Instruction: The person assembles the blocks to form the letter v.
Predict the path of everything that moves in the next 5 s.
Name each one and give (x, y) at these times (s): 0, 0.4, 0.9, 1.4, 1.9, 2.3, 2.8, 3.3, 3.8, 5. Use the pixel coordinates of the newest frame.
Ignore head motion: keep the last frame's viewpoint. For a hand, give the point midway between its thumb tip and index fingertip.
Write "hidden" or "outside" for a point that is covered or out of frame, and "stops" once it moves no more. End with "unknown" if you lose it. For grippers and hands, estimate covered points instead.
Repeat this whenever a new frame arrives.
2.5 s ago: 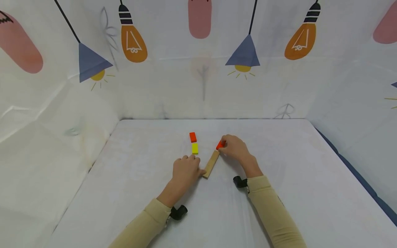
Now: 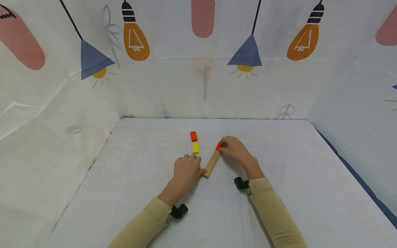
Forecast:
left hand: (202, 171) (202, 171) (202, 171) (202, 171) (202, 171) (202, 171) (201, 170) (193, 159) (192, 157) (192, 151)
right hand: (221, 149) (221, 149) (221, 149) (220, 149) (220, 150) (221, 152) (219, 154) (217, 158) (215, 162) (208, 173)

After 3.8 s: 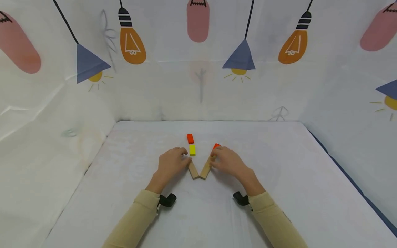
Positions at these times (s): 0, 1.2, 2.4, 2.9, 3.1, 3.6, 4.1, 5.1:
left hand: (188, 159) (189, 153) (189, 153) (191, 151) (191, 152) (192, 153) (191, 152) (188, 153)
right hand: (211, 163) (205, 174) stops

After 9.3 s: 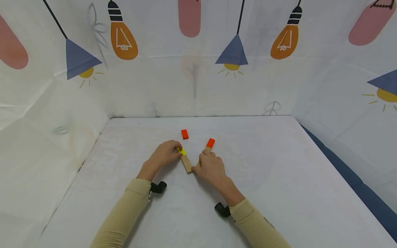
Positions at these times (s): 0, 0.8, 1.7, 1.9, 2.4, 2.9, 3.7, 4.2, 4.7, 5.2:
red block: (185, 134) (185, 134) (185, 134) (185, 134) (185, 134) (186, 135) (184, 135) (183, 134) (181, 136) (178, 139)
left hand: (181, 154) (181, 152) (180, 132) (181, 128) (184, 132) (185, 138) (184, 138) (183, 138) (182, 140) (179, 143)

